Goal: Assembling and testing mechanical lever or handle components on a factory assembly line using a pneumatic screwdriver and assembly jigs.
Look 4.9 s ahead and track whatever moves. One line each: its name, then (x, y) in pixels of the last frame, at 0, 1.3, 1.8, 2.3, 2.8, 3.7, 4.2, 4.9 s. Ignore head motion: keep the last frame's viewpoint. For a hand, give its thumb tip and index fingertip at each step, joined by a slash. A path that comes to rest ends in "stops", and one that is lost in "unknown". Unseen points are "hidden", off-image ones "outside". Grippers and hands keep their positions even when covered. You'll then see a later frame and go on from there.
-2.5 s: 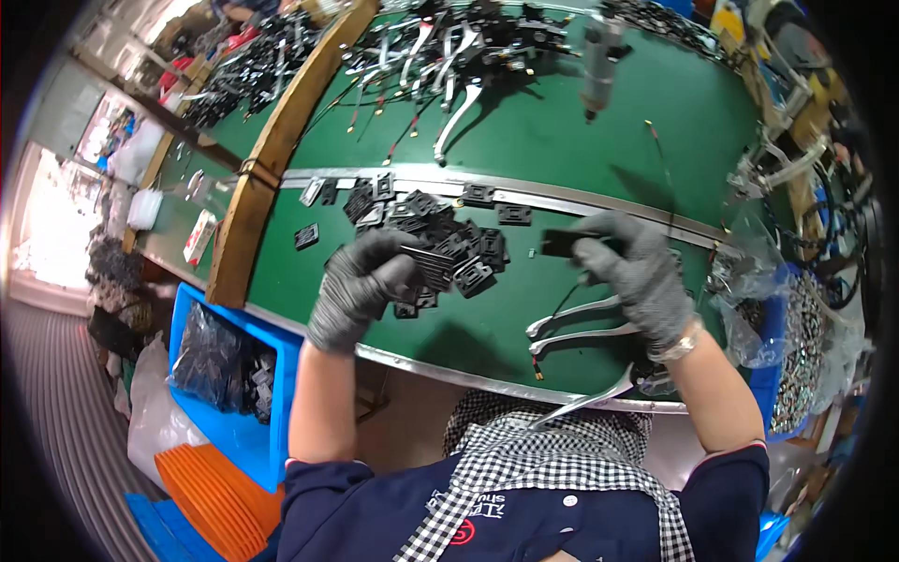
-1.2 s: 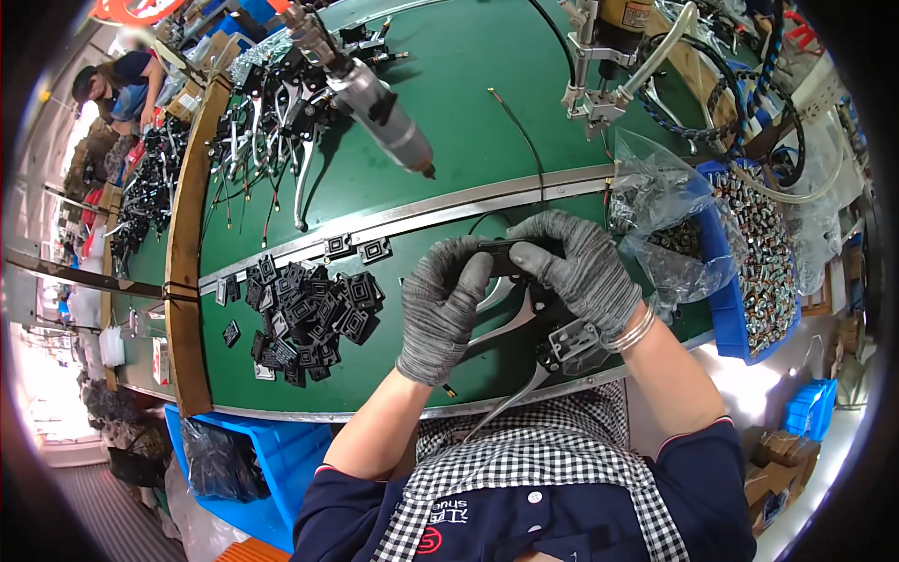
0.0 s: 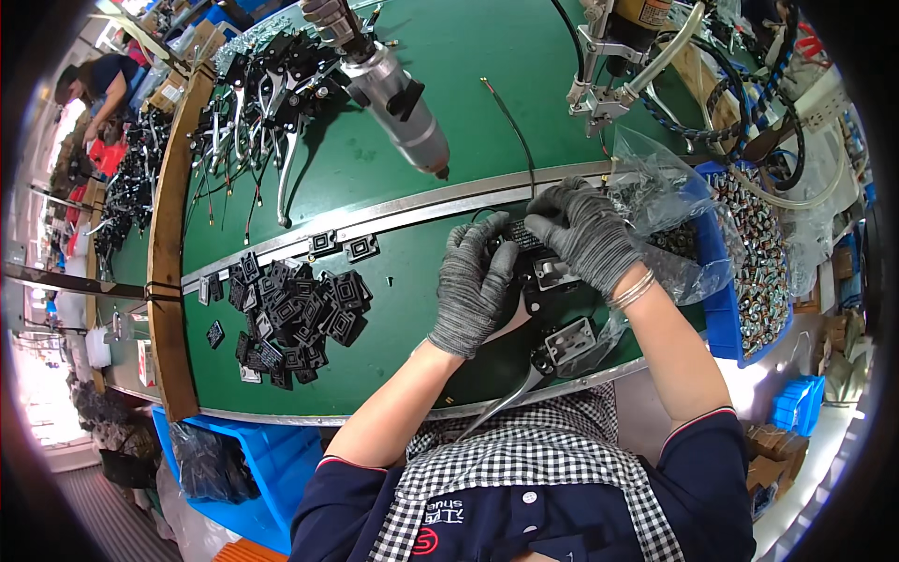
black brake master cylinder with silver lever: (534, 292) (534, 292) (534, 292) (534, 292) (534, 292) (533, 289) (474, 347) (474, 347)
black rectangular reservoir cover: hidden (340, 279) (384, 278) (487, 264) (510, 277) (553, 270) stops
left hand: (509, 248)/(500, 219) (276, 350)/(256, 340) (378, 289)/(363, 255) (456, 259)/(462, 244) (495, 291)/(483, 260) (522, 310)/(510, 277) (355, 363)/(340, 351) (264, 363)/(249, 340)
right hand: (533, 227)/(540, 210) (354, 276)/(353, 261) (393, 275)/(397, 262) (506, 259)/(496, 230) (530, 288)/(530, 252) (569, 263)/(571, 248) (371, 315)/(362, 290) (369, 316)/(353, 297)

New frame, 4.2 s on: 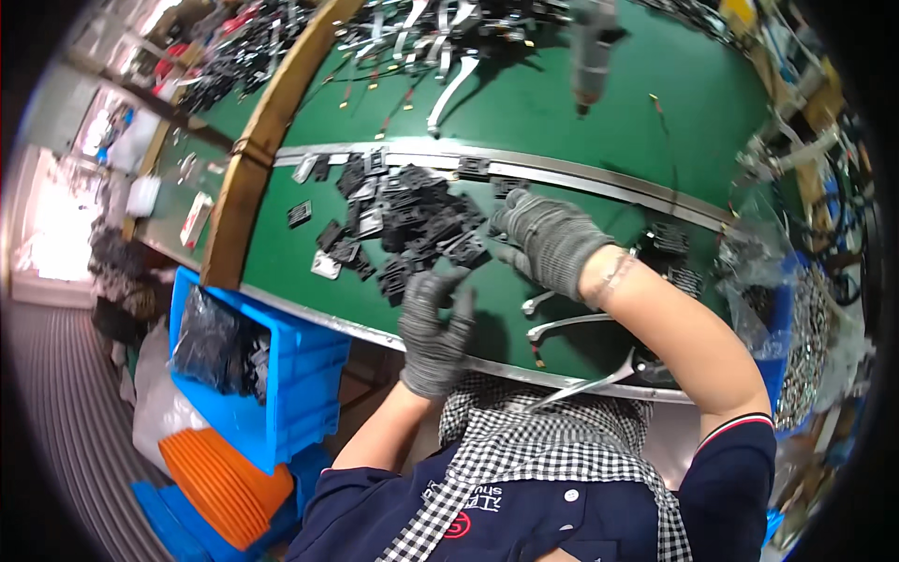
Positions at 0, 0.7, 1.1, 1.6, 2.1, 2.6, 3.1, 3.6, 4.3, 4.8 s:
black brake master cylinder with silver lever: (639, 367) (639, 367) (639, 367) (639, 367) (639, 367) (639, 367) (639, 367) (639, 367) (639, 353) (631, 349)
black rectangular reservoir cover: hidden hidden hidden hidden (453, 242) (525, 239) (679, 268) (692, 323) (658, 346) (652, 343)
yellow auto-feed screwdriver with hoses: (814, 123) (814, 123) (814, 123) (814, 123) (814, 123) (814, 123) (814, 123) (814, 123) (814, 123) (789, 160)
left hand: (467, 293)/(460, 274) (346, 262)/(341, 234) (425, 274)/(404, 239) (453, 265)/(437, 238) (452, 251)/(447, 235) (526, 271)/(502, 223) (666, 261)/(660, 249) (654, 321)/(651, 286) (642, 364)/(655, 311) (645, 366)/(646, 315)
right hand: (506, 252)/(506, 226) (488, 255)/(482, 231) (482, 252)/(470, 225) (488, 242)/(473, 221) (483, 246)/(475, 239) (553, 228)/(549, 216) (704, 260)/(699, 245) (713, 319)/(715, 307) (676, 343)/(682, 329) (826, 142)/(836, 127)

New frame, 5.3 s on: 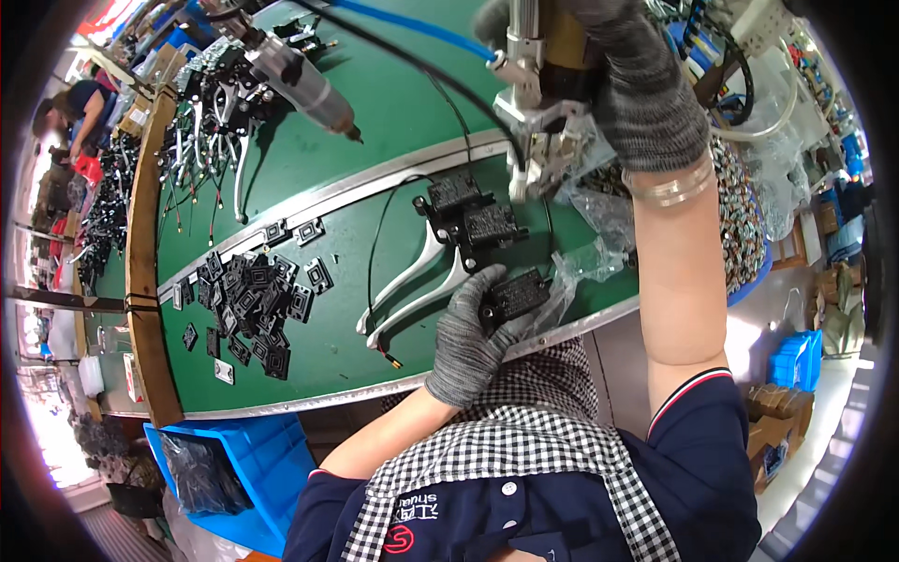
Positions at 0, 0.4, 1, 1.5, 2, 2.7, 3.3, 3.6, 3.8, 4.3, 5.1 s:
black brake master cylinder with silver lever: (469, 253) (469, 253) (469, 253) (469, 253) (469, 253) (469, 253) (476, 247) (489, 268) (486, 262) (488, 262) (497, 261)
black brake master cylinder with silver lever: (499, 311) (501, 303) (500, 301) (505, 303) (519, 298) (522, 293) (561, 285) stops
black rectangular reservoir cover: (490, 225) (490, 225) (490, 225) (490, 225) hidden hidden (493, 225) (508, 247) (510, 251) (512, 252) (514, 244)
yellow auto-feed screwdriver with hoses: (559, 56) (595, 174) (617, 203) (596, 129) (559, 219) (556, 224) (562, 53) (553, 71) (562, 103) (556, 118) (511, 112)
left hand: (527, 321)/(496, 272) (534, 317)/(510, 275) (532, 315)/(509, 271) (538, 313)/(517, 277) (540, 313)/(521, 280) (539, 314)/(518, 279) (492, 251)/(454, 214) (506, 274)/(472, 227) (528, 274)/(502, 232) stops
right hand: (576, 26)/outside (646, 118)/(586, 71) (683, 129)/(562, 97) (658, 107)/(574, 74) (634, 160)/(581, 108) (563, 179)/(563, 140) (591, 15)/(555, 1) (594, 36)/(556, 17) (594, 44)/(556, 24) (576, 36)/(545, 13) (547, 81)/(515, 51)

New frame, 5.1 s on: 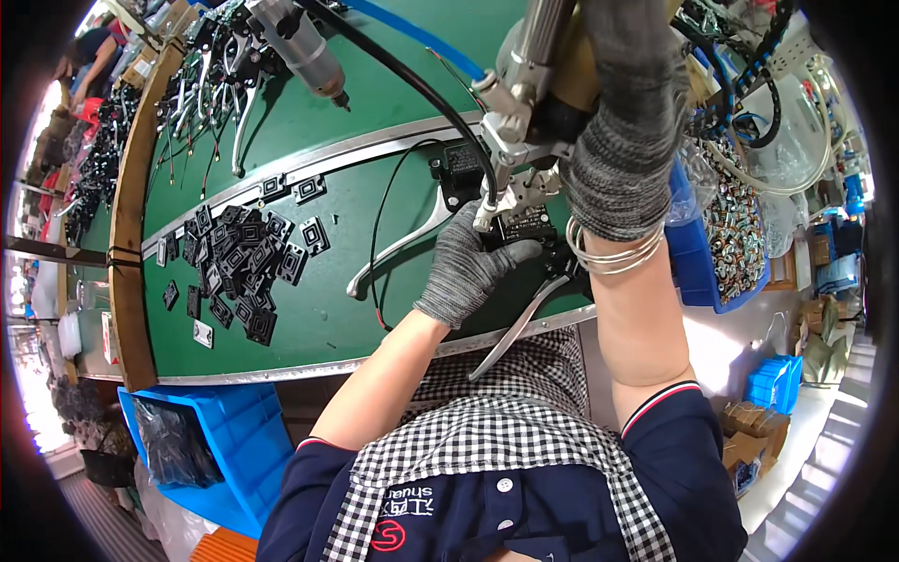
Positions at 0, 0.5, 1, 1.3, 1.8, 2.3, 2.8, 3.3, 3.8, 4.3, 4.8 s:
black brake master cylinder with silver lever: (506, 237) (503, 234) (502, 249) (502, 249) (502, 249) (502, 249) (502, 249) (502, 249) (502, 249) (491, 251) (409, 248)
black brake master cylinder with silver lever: (569, 268) (569, 268) (569, 268) (569, 268) (569, 268) (569, 268) (569, 268) (569, 268) (569, 268) (564, 270) (489, 285)
black rectangular reservoir cover: (465, 157) (465, 157) (465, 157) (471, 162) (472, 166) (475, 166) (478, 161) (481, 161) (477, 161) (447, 146) (447, 146)
black rectangular reservoir cover: (525, 221) (522, 216) (524, 224) (524, 224) (524, 224) (524, 224) (524, 224) (524, 224) (524, 224) (512, 222) (423, 223)
yellow auto-feed screwdriver with hoses: (565, 70) (539, 90) outside outside (508, 20) (510, 27) (470, 8) (464, 26) (512, 0) (536, 3) (536, 3)
left hand: (537, 253)/(513, 213) (537, 252)/(515, 213) (481, 193)/(438, 132) (486, 189)/(467, 152) (483, 184)/(466, 155) (484, 188)/(469, 152) (491, 190)/(470, 152) (492, 190)/(469, 144) (492, 187)/(468, 146) (479, 288)/(473, 252) (382, 288)/(387, 271)
right hand: (600, 51)/(564, 21) (577, 81)/(549, 43) outside outside outside (514, 8)/outside outside (459, 17)/outside (464, 7)/outside (585, 302)/(590, 250) (490, 307)/(499, 243)

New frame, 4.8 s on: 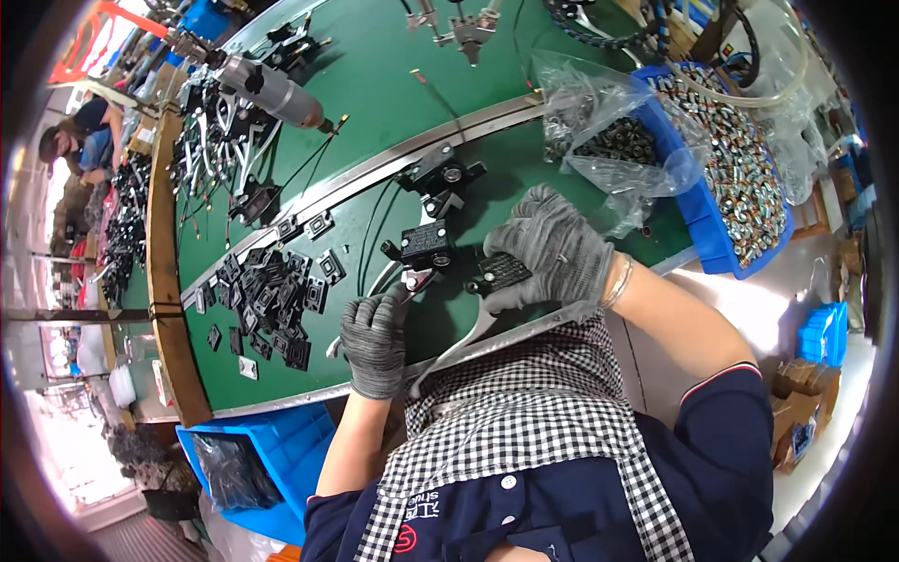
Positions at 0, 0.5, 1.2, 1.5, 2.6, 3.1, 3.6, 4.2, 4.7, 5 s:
black brake master cylinder with silver lever: (417, 264) (386, 271) stops
black brake master cylinder with silver lever: (492, 289) (458, 278) (410, 316) (410, 316) (470, 279) (470, 278) (471, 277) (473, 276) stops
black rectangular reservoir cover: (424, 239) (388, 243) stops
black rectangular reservoir cover: (506, 270) (466, 260) (438, 280) (438, 280) (480, 261) stops
silver pneumatic screwdriver: (271, 91) (271, 91) (291, 83) (316, 85) (466, 130) (459, 124) (462, 126) (503, 114) (462, 139) (486, 129)
left hand: (400, 305)/(399, 289) (453, 314)/(412, 267) (328, 186)/(286, 177) (300, 89)/(269, 88) (496, 276)/(457, 249) (495, 275)/(458, 251) (495, 275)/(456, 250) (498, 273)/(459, 249) stops
right hand: (496, 310)/(498, 246) (485, 276)/(480, 182) (299, 132)/(296, 79) (323, 118)/(344, 81) (417, 184)/(431, 138) (403, 181)/(417, 137) (420, 185)/(414, 152) (434, 159)/(464, 135) (443, 162)/(464, 155) (446, 160)/(465, 146)

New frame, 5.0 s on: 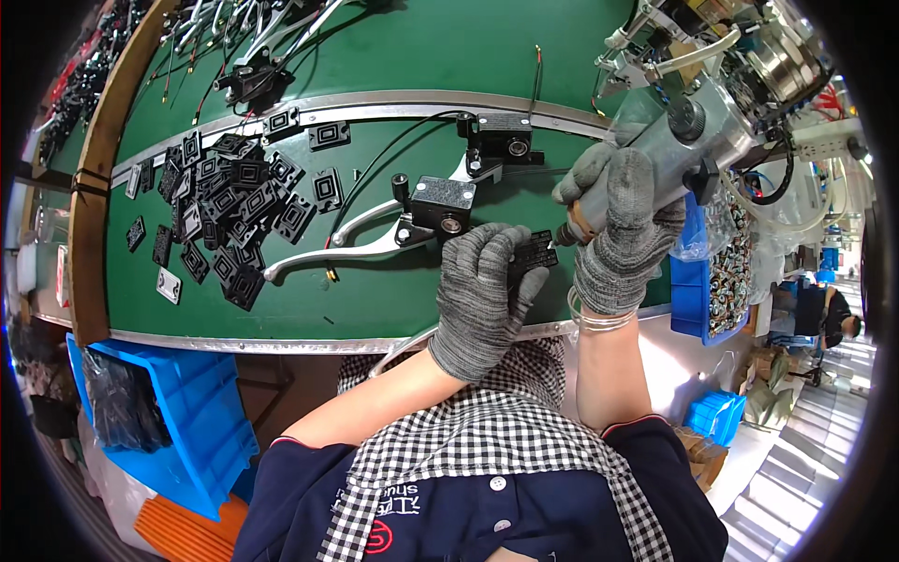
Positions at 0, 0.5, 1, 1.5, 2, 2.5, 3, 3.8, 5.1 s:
black brake master cylinder with silver lever: (523, 264) (525, 255) (525, 262) (524, 267) (508, 269) (507, 270) (547, 290) (547, 290) hidden
black rectangular reservoir cover: (532, 251) (549, 245) (538, 247) (531, 248) (523, 256) (522, 257) (521, 255) (521, 255) hidden
silver pneumatic screwdriver: (667, 152) (613, 135) (552, 101) (638, 135) (668, 173) (655, 174) (598, 58) outside hidden
left hand: (539, 271)/(519, 230) (540, 262)/(521, 216) (640, 181)/(682, 155) (534, 269)/(500, 214) (537, 288)/(512, 234) (535, 285)/(511, 234) (451, 311)/(394, 208) (350, 63)/(327, 62) (754, 258)/(764, 245)
right hand: (618, 151)/(610, 143) (553, 175)/(590, 128) (579, 132)/(592, 103) (576, 175)/(597, 150) (637, 194)/(608, 143) (639, 198)/(608, 146) (594, 102)/(622, 71) (556, 302)/(585, 272) (711, 352)/(718, 347)

